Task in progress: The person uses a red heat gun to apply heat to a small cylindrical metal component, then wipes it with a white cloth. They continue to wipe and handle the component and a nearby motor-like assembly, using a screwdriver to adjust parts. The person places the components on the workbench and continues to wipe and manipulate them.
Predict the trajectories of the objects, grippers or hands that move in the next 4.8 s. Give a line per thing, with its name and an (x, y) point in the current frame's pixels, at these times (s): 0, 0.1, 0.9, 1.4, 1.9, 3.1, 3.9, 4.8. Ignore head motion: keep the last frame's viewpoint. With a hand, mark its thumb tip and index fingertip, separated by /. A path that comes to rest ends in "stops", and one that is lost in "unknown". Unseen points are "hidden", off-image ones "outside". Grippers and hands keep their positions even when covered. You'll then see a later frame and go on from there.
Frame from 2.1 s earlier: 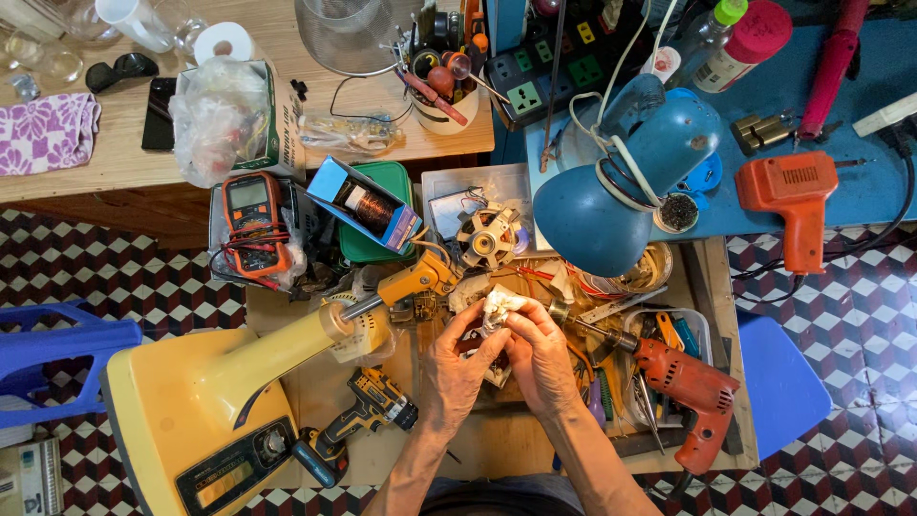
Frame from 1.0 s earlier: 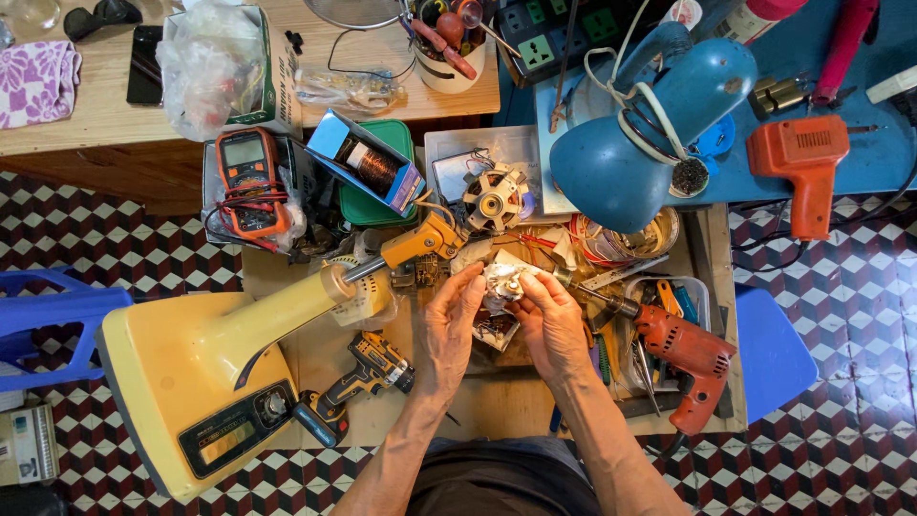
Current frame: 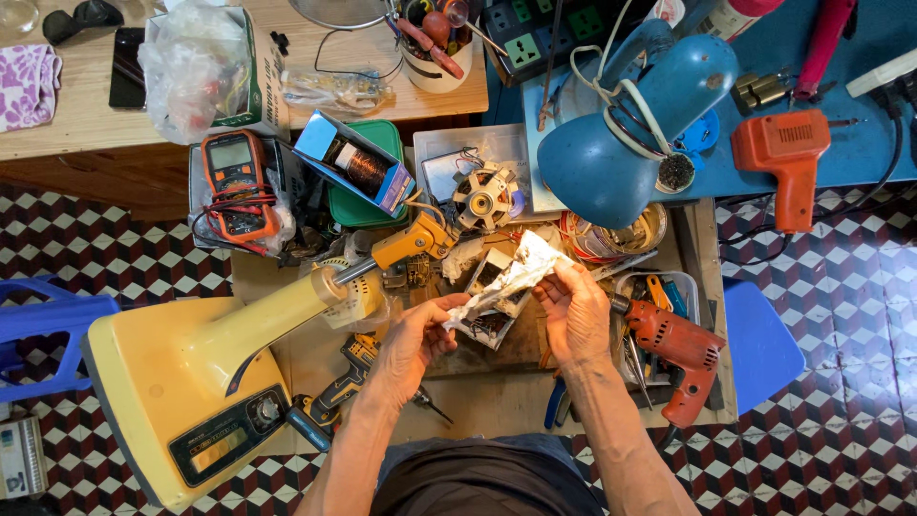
crumpled white tissue: (513, 278) (512, 277) (521, 254) (511, 271) (501, 296) (509, 312) (501, 313) (491, 216)
left hand: (444, 311)/(465, 299) (451, 308)/(468, 309) (488, 281)/(500, 275) (479, 292)/(492, 288) (475, 302)/(485, 300) (485, 329)/(495, 315) (489, 312)/(489, 297) (480, 232)/(462, 172)
right hand: (566, 267)/(562, 260) (560, 268)/(556, 262) (543, 286)/(531, 277) (558, 307)/(539, 297) (533, 307)/(529, 284) (539, 310)/(532, 301) (518, 300)/(522, 292) (488, 224)/(502, 208)

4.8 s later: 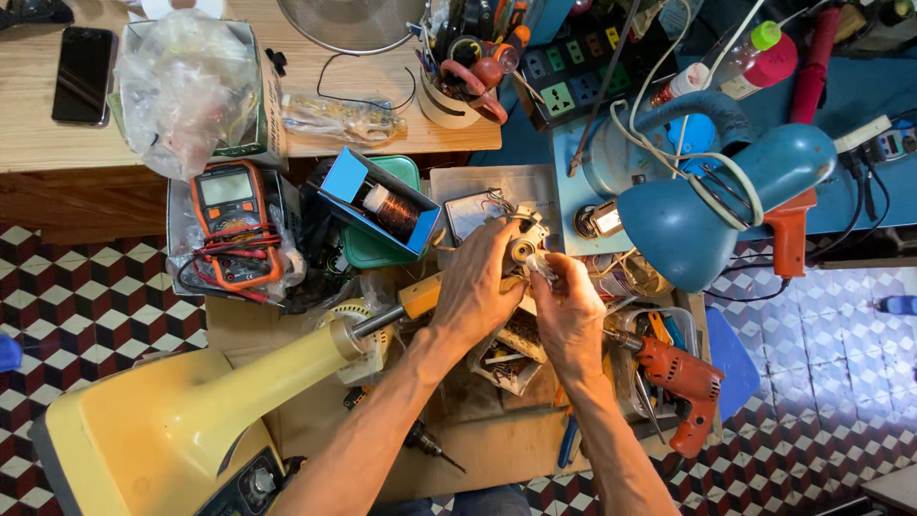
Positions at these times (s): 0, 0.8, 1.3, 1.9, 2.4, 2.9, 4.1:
crumpled white tissue: (539, 267) (524, 252) (517, 254) (524, 250) (519, 252) (517, 247) (559, 293)
left hand: (525, 283)/(513, 223) (519, 271)/(522, 222) (519, 273)/(522, 218) (521, 268)/(519, 215) (515, 278)/(520, 221) stops
right hand: (536, 276)/(551, 259) (524, 249)/(536, 245) (541, 277)/(527, 248) (530, 257)/(537, 261) (518, 270)/(544, 247) (542, 269)/(529, 254) (572, 300)/(557, 289)

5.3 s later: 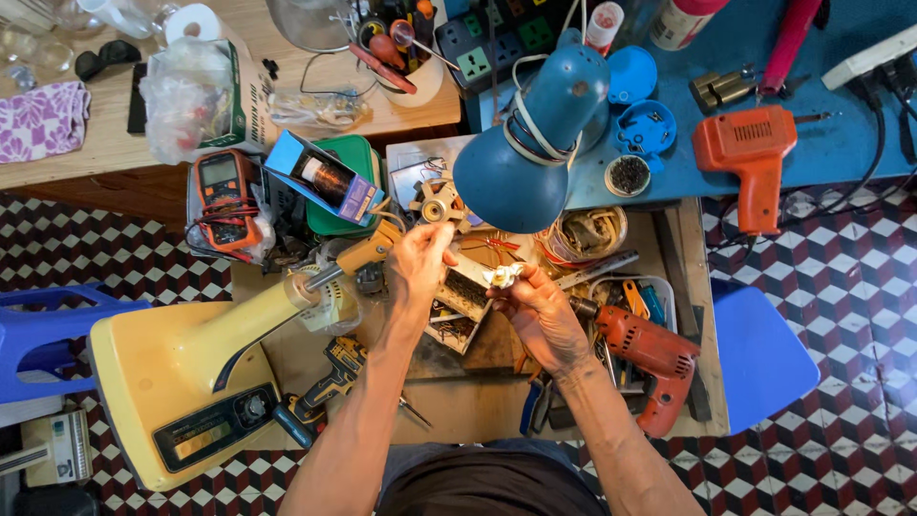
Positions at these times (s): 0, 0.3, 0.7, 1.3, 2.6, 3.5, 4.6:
crumpled white tissue: (502, 277) (494, 303) (473, 337) (455, 361) (414, 357) (406, 347) (372, 271)
metal tweezers: (606, 376) (606, 376) (606, 376) (606, 376) (606, 376) (610, 380) (441, 240)
left hand: (449, 232)/(452, 232) (485, 332)/(478, 293) (473, 354)/(465, 327) (438, 377)/(442, 357) (419, 359)/(421, 352) (408, 352)/(415, 332) (392, 252)/(392, 245)
right hand: (518, 281)/(509, 272) (512, 307)/(500, 290) (485, 345)/(472, 323) (469, 365)/(470, 352) (455, 407)/(450, 376) (616, 414)/(624, 405) (444, 253)/(449, 246)

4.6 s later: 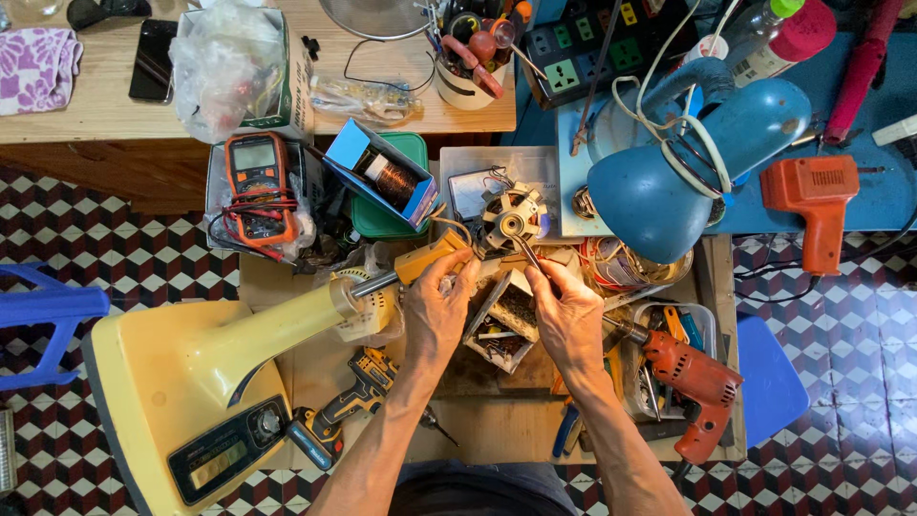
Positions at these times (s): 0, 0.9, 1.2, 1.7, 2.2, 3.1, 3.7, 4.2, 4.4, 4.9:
metal tweezers: (532, 258) (522, 244) (521, 242) (523, 242) (523, 244) (530, 239) (522, 243) (553, 260) (562, 271) (584, 310)
small round washer ring: (512, 225) (512, 225) (512, 225) (512, 225) (512, 225) (512, 225) (513, 224) (546, 241) (551, 252) (565, 280)
left hand: (475, 267)/(468, 257) (471, 264)/(450, 234) stops
right hand: (532, 271)/(532, 264) (529, 259)/(529, 260) (527, 256)/(529, 254) (532, 252)/(529, 262) (527, 259)/(522, 259) (535, 250)/(538, 248) (539, 257)/(535, 273) (560, 285)/(564, 279) (570, 295)/(573, 288) (586, 324)/(591, 304)

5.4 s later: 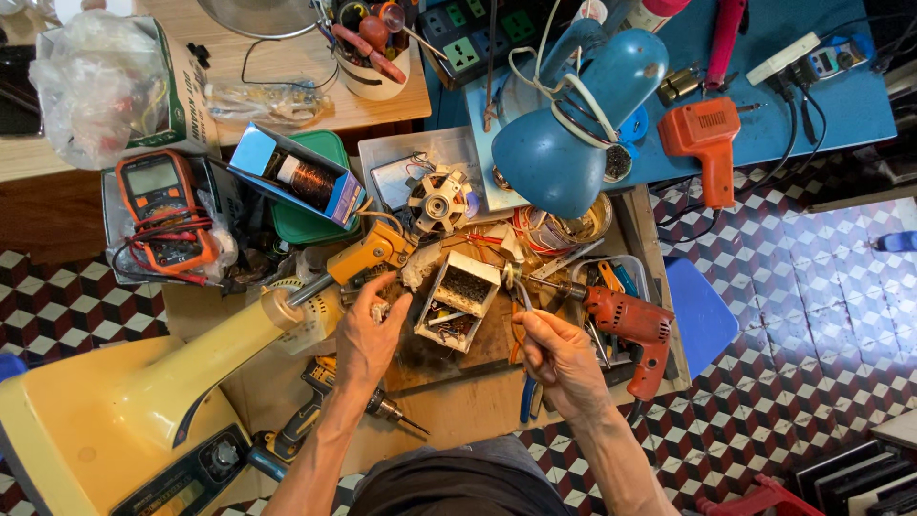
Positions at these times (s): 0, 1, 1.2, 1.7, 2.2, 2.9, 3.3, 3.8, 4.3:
crumpled white tissue: (378, 310) (388, 347) hidden hidden hidden (365, 376) (378, 379) (394, 383) hidden
stained white cloth scrap: (421, 264) (421, 264) (421, 264) (429, 253) (413, 282) (413, 345) stops
metal tweezers: (523, 298) (546, 309) (520, 313) (532, 351) (540, 363) (431, 375) (492, 394) (458, 400) (433, 366)
small round washer ring: (510, 274) (541, 281) (509, 290) hidden hidden (416, 358) (482, 375) (442, 377) (422, 348)
left hand: (406, 299)/(389, 277) (405, 334)/(406, 328) (395, 323)/(395, 313) (414, 271)/(421, 251) (407, 299)/(400, 296) (383, 359)/(377, 350) (414, 378)/(417, 364) (392, 367)/(402, 352) (381, 371)/(394, 362)
right hand: (534, 317)/(516, 319) (551, 329)/(536, 334) (530, 334)/(512, 343) (540, 372)/(521, 376) (546, 386)/(527, 390) (433, 386)/(435, 380) (493, 405)/(497, 401) (460, 414)/(461, 407) (435, 377)/(438, 373)

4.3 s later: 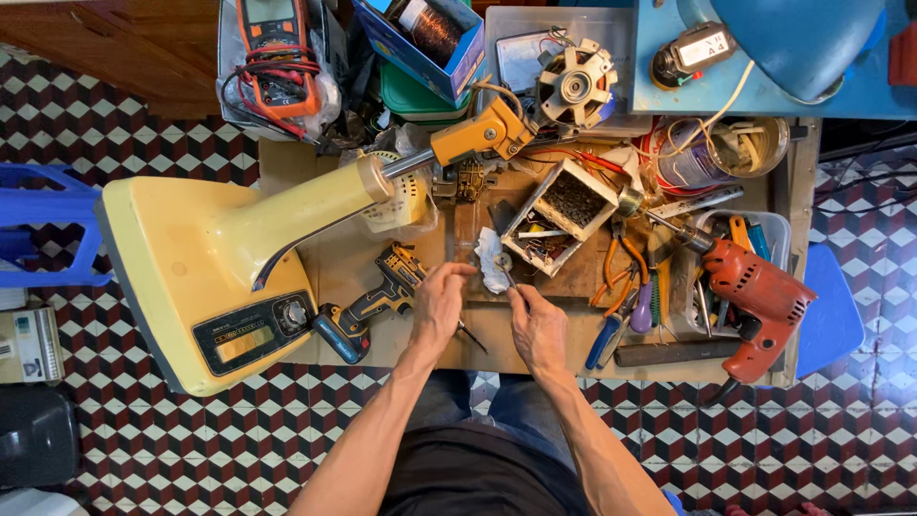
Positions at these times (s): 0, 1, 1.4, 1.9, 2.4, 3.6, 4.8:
crumpled white tissue: hidden hidden hidden (482, 191) (529, 120) (522, 147) (548, 186)
metal tweezers: (512, 282) (500, 272) (518, 314) (617, 163) (599, 118) (641, 212) (627, 208)
small round washer ring: (503, 261) (487, 246) (488, 238) (488, 238) (488, 238) (488, 238) hidden
left hand: (456, 274)/(470, 269) (486, 270)/(471, 247) (480, 264)/(459, 237) (507, 177)/(497, 160) (555, 123)/(544, 88) (525, 140)/(514, 126) (552, 203)/(535, 155)
right hand: (512, 294)/(514, 292) (501, 279)/(508, 280) (520, 324)/(528, 320) (621, 191)/(623, 175) (606, 135)/(609, 130) (634, 211)/(639, 199) (603, 224)/(597, 227)

